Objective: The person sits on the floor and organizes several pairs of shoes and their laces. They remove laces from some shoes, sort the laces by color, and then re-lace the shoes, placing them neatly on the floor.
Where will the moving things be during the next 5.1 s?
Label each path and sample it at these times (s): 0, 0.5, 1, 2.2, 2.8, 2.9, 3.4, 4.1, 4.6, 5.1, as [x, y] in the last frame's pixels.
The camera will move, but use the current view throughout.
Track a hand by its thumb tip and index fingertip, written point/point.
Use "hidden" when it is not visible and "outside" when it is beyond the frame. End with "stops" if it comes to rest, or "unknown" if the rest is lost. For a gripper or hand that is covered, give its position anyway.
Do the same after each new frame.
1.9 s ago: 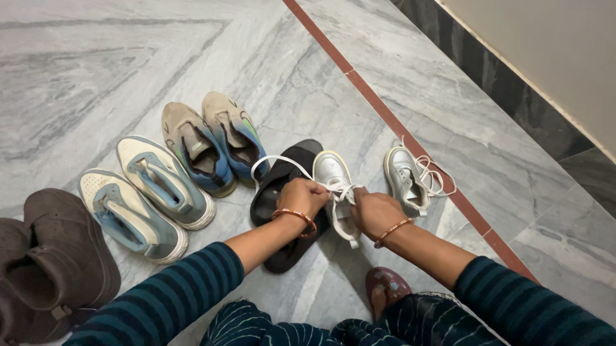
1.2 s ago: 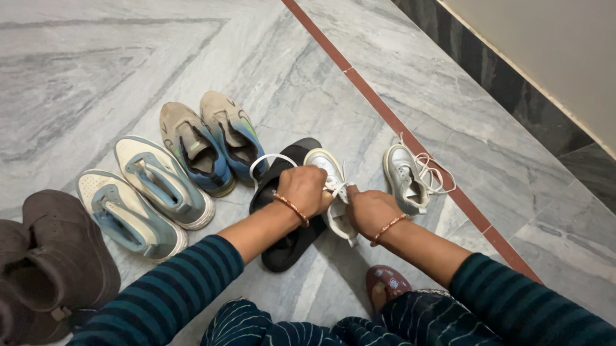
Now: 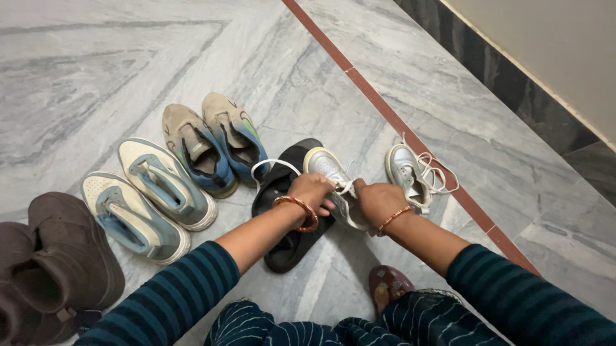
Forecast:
small white sneaker: [335, 187] [336, 182] [336, 179] [348, 178] [346, 177] [345, 178] [356, 189] [339, 178] [338, 172] [326, 180]
white shoelace: [329, 184] [328, 178] [326, 175] [326, 169] [317, 167] [315, 167] [302, 168] [330, 176] [333, 189] [323, 199]
left hand: [334, 182]/[335, 187] [329, 178]/[322, 191] [308, 152]/[313, 183] [309, 138]/[300, 159] [302, 146]/[281, 147] [292, 147]/[269, 151] [263, 139]/[241, 141] [333, 190]/[330, 180] [337, 180]/[339, 168] [321, 177]/[318, 175]
right hand: [361, 202]/[365, 191] [363, 190]/[363, 183] [363, 190]/[362, 184] [370, 194]/[378, 191] [374, 188]/[375, 187] [371, 190]/[374, 187] [386, 203]/[386, 198] [357, 193]/[365, 187] [357, 188]/[366, 182] [345, 191]/[352, 186]

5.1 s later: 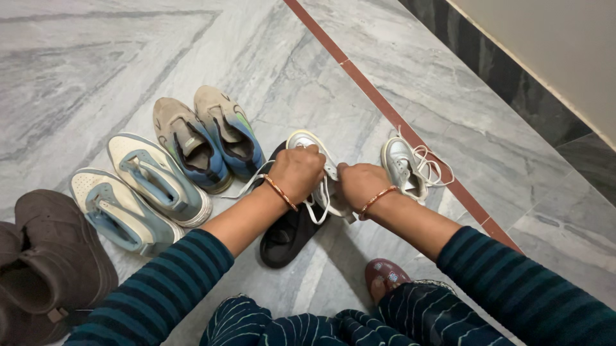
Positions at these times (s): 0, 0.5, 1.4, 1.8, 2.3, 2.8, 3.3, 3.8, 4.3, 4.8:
small white sneaker: [322, 173] [320, 181] [325, 162] [330, 178] [337, 182] [338, 176] [351, 174] [363, 181] [364, 168] [344, 165]
white shoelace: [320, 192] [316, 188] [320, 173] [315, 181] [319, 182] [321, 181] [324, 168] [321, 155] [322, 180] [333, 168]
left hand: [318, 170]/[315, 168] [312, 170]/[304, 172] [310, 132]/[313, 153] [321, 150]/[320, 159] [326, 167]/[316, 177] [319, 158]/[311, 179] [312, 126]/[316, 147] [302, 119]/[307, 137] [319, 166]/[310, 159] [333, 175]/[328, 167]
right hand: [342, 185]/[349, 180] [342, 189]/[350, 184] [353, 180]/[358, 176] [351, 193]/[359, 186] [361, 195]/[365, 189] [373, 203]/[371, 184] [379, 191]/[382, 183] [384, 201]/[391, 196] [389, 186]/[390, 185] [361, 182]/[371, 178]

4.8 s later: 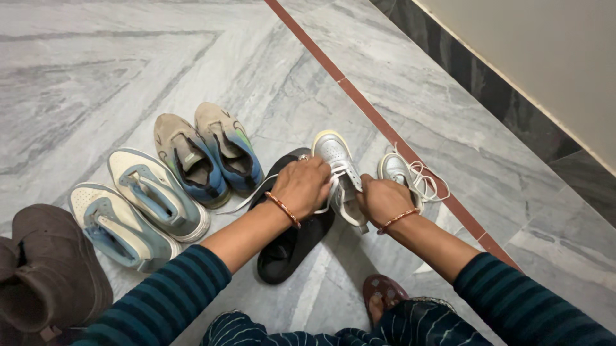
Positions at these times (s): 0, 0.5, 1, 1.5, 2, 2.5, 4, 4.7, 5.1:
small white sneaker: [342, 178] [338, 176] [330, 179] [325, 187] [329, 186] [342, 189] [345, 188] [337, 188] [334, 189]
white shoelace: [330, 181] [333, 191] [330, 194] [323, 198] [316, 192] [316, 179] [272, 164] stops
left hand: [331, 187]/[326, 180] [334, 179]/[329, 164] [325, 173]/[320, 171] [326, 179]/[314, 180] [303, 140]/[300, 151] [271, 123]/[267, 128] [326, 200]/[326, 165] [323, 195]/[317, 186] [323, 179]/[324, 188]
right hand: [358, 194]/[367, 190] [357, 192]/[365, 189] [350, 192]/[361, 186] [345, 200]/[353, 194] [358, 201]/[365, 195] [375, 210]/[379, 202] [367, 206]/[373, 197] [358, 198]/[364, 191] [362, 201]/[365, 194]

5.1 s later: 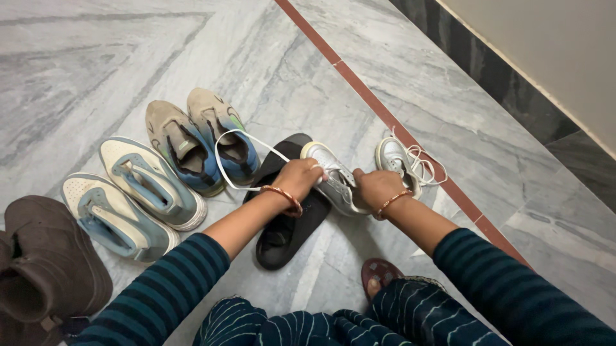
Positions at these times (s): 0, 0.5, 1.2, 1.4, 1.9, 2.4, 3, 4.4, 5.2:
small white sneaker: [332, 178] [373, 188] [346, 180] stops
small white sneaker: [397, 164] [414, 173] [408, 172] [409, 175] [391, 183] stops
white shoelace: [269, 153] [262, 131] [273, 158] [270, 166] [258, 170] [222, 154] [58, 245] outside outside
white shoelace: [422, 165] [422, 165] [408, 143] [406, 143] [373, 121] [235, 167] outside outside outside
left hand: [321, 168]/[322, 178] [255, 99]/[269, 111] [288, 137]/[294, 146] [285, 146]/[287, 158] [255, 144]/[259, 151] [232, 144]/[218, 158] outside outside outside
right hand: [361, 189]/[364, 182] [394, 196]/[396, 196] [401, 153]/[407, 144] [399, 154]/[398, 156] [369, 131]/[371, 126] [250, 178]/[241, 138] outside outside unknown

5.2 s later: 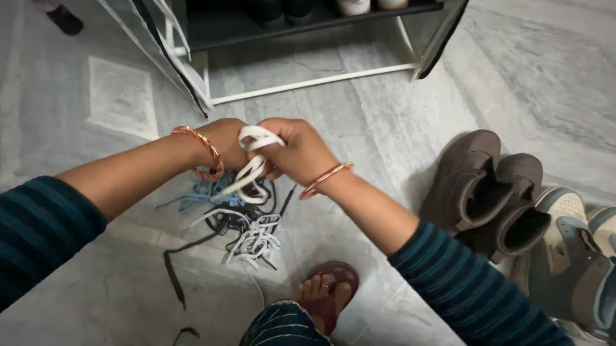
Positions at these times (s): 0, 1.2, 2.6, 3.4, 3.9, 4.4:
white shoelace: [254, 159] [369, 175] hidden [388, 162] [388, 162] [393, 167]
white shoelace: [258, 154] [374, 179] hidden [388, 164] [388, 164] [396, 171]
left hand: [260, 170]/[255, 156] [247, 196]/[236, 186] [542, 253]/[590, 239] [532, 239]/[544, 212] [453, 217]/[463, 191] [375, 196]/[373, 172]
right hand: [254, 143]/[245, 145] [335, 200]/[330, 180] outside [613, 293]/[615, 289] [508, 249]/[508, 242] [466, 245]/[460, 233]

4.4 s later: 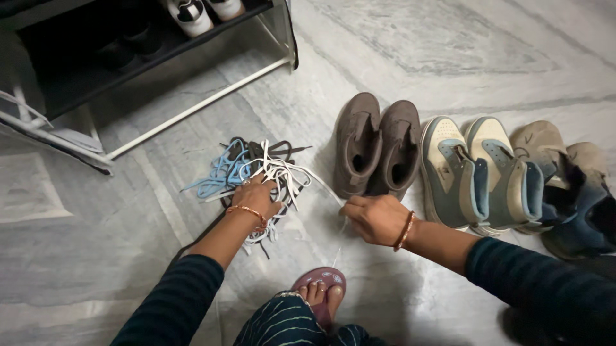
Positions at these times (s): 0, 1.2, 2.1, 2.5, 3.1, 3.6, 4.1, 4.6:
white shoelace: [281, 177] [336, 200] [310, 202] stops
white shoelace: [289, 179] [342, 201] [313, 219] stops
light grey shoelace: [263, 231] [263, 231] [263, 231] [263, 231] [263, 231] [261, 221] [305, 191] [340, 176]
left hand: [280, 207]/[273, 186] [353, 206]/[358, 182] [345, 189]/[341, 155] [383, 205]/[387, 175] [286, 196]/[277, 172] [262, 211]/[261, 209] [304, 179]/[303, 180] [319, 143]/[310, 162]
right hand: [355, 222]/[347, 213] [341, 211]/[341, 199] [443, 184]/[451, 154] [443, 218]/[450, 181] [374, 207]/[356, 172] [352, 216]/[334, 199] [324, 214]/[328, 163] [387, 170]/[387, 180]

